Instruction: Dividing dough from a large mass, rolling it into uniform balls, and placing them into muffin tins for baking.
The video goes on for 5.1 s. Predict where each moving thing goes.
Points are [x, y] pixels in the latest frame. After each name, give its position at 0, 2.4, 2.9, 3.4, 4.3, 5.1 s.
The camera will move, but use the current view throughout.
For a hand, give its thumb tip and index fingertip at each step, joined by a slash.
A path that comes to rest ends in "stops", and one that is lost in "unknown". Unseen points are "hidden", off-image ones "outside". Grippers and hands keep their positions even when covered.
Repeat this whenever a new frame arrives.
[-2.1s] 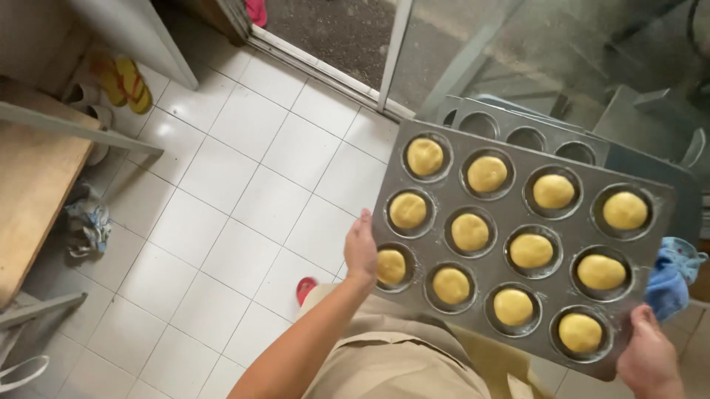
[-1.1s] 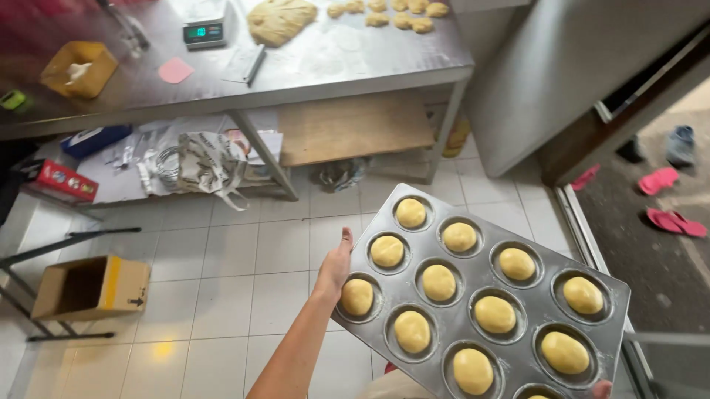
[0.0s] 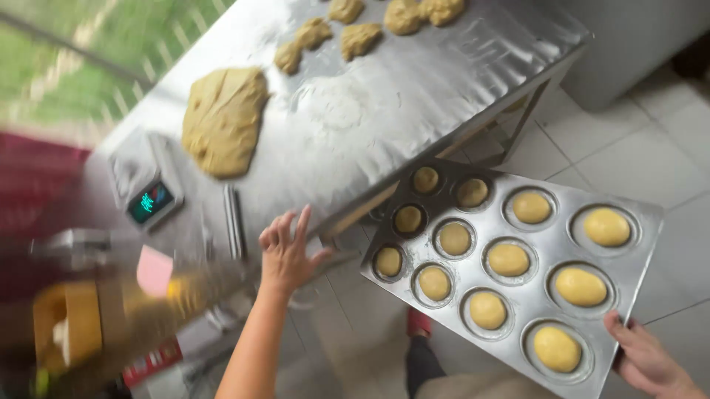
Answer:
metal muffin tin filled with dough balls: [499, 266] [353, 219] [353, 219] [353, 219] hidden hidden

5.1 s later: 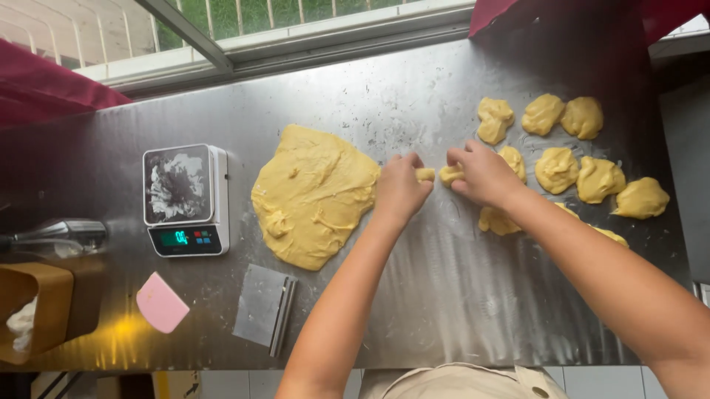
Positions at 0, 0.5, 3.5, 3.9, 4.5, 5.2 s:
small yellow dough piece: [419, 174] [399, 95] hidden hidden [380, 113] [380, 113]
small yellow dough piece: [451, 175] [460, 66] hidden hidden [434, 110] [434, 110]
left hand: [424, 181]/[420, 167] [404, 105]/[401, 85] [34, 323]/[34, 315] [3, 327]/[4, 317] outside/[205, 390] [433, 288]/[464, 250]
right hand: [457, 183]/[452, 161] [454, 76]/[471, 45] [402, 307]/[395, 298] [360, 344]/[355, 336] outside/[233, 366] [458, 361]/[468, 287]

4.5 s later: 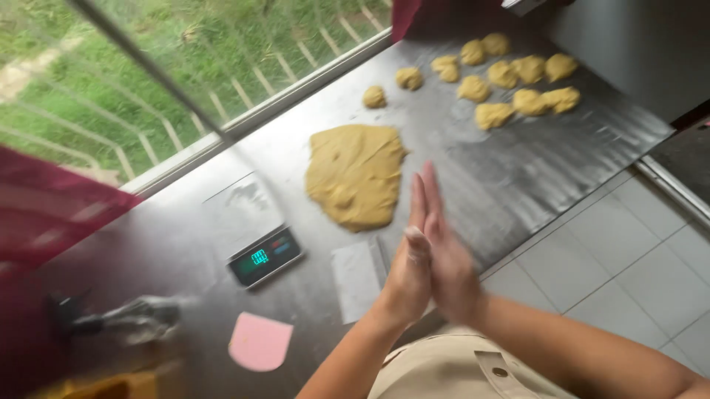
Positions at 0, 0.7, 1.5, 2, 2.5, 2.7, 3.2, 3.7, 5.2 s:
small yellow dough piece: [375, 98] [375, 98] [375, 98] [375, 98] [375, 98] [375, 98] [375, 98] [381, 94] [455, 192]
small yellow dough piece: [408, 78] [408, 78] [408, 78] [408, 78] [408, 78] [408, 78] [408, 78] [402, 79] [499, 154]
left hand: [421, 226]/[419, 170] [503, 98]/[502, 83] [485, 210]/[471, 182] [490, 205]/[477, 178] [496, 183]/[486, 155] [517, 202]/[511, 174] [498, 198]/[499, 175] [392, 92]/[384, 66] [494, 183]/[487, 174]
right hand: [438, 211]/[420, 171] [554, 93]/[526, 60] [551, 179]/[526, 159] [538, 166]/[527, 137] [527, 152]/[524, 123] [546, 202]/[523, 177] [553, 133]/[543, 127] [412, 80]/[392, 61] [500, 169]/[496, 157]

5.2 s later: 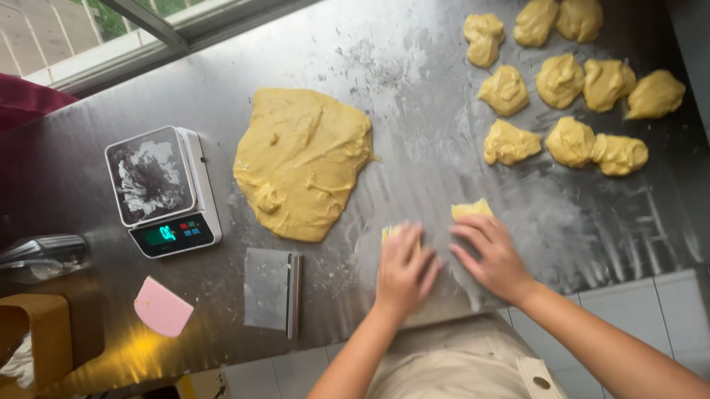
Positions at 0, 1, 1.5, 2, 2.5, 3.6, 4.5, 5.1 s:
small yellow dough piece: [397, 241] [379, 217] [382, 224] [386, 232] [389, 240] hidden [383, 234] hidden
small yellow dough piece: [472, 213] [470, 192] [450, 204] [458, 206] [461, 220] hidden [448, 229] [447, 212]
left hand: [436, 261]/[430, 250] [401, 218]/[395, 202] [414, 206]/[405, 191] [420, 232]/[413, 221] [402, 252]/[400, 238] [409, 227]/[406, 215] [412, 253]/[404, 241] [402, 218]/[397, 207]
right hand: [454, 244]/[454, 231] [451, 197]/[465, 180] [429, 199]/[438, 190] [432, 240]/[434, 224] [451, 238]/[453, 217] [428, 223]/[426, 210] [435, 250]/[434, 234] unknown

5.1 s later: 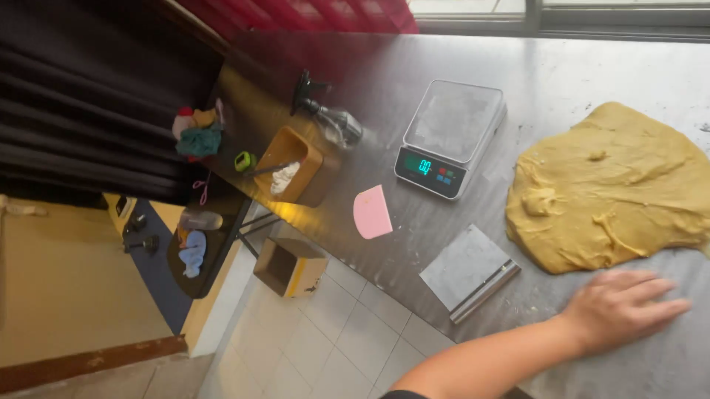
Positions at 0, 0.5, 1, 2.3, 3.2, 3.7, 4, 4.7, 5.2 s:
small yellow dough piece: hidden hidden hidden [633, 346] hidden hidden hidden [651, 316] [653, 326]
left hand: [670, 321]/[677, 307] [673, 325]/[680, 311] [683, 367]/[682, 349] [634, 366]/[654, 355] [660, 326]/[664, 311] [701, 339]/[700, 318] [686, 326]/[685, 305] [665, 333]/[676, 317] [708, 343]/outside

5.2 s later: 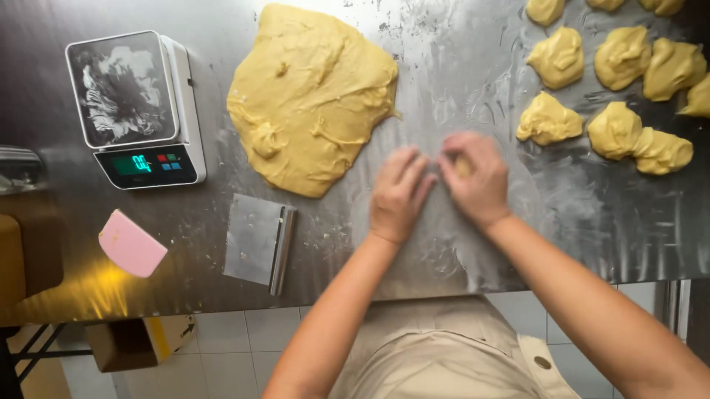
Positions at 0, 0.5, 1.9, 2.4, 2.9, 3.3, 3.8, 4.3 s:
small yellow dough piece: [399, 192] [402, 200] hidden outside outside outside outside outside
small yellow dough piece: [463, 166] [472, 193] [471, 229] outside outside outside outside outside
left hand: [430, 182]/[424, 160] [428, 222]/[425, 210] [399, 192]/[410, 183] outside outside outside outside outside
right hand: [442, 159]/[450, 151] [458, 197]/[464, 189] [456, 243]/[473, 222] outside outside outside outside outside

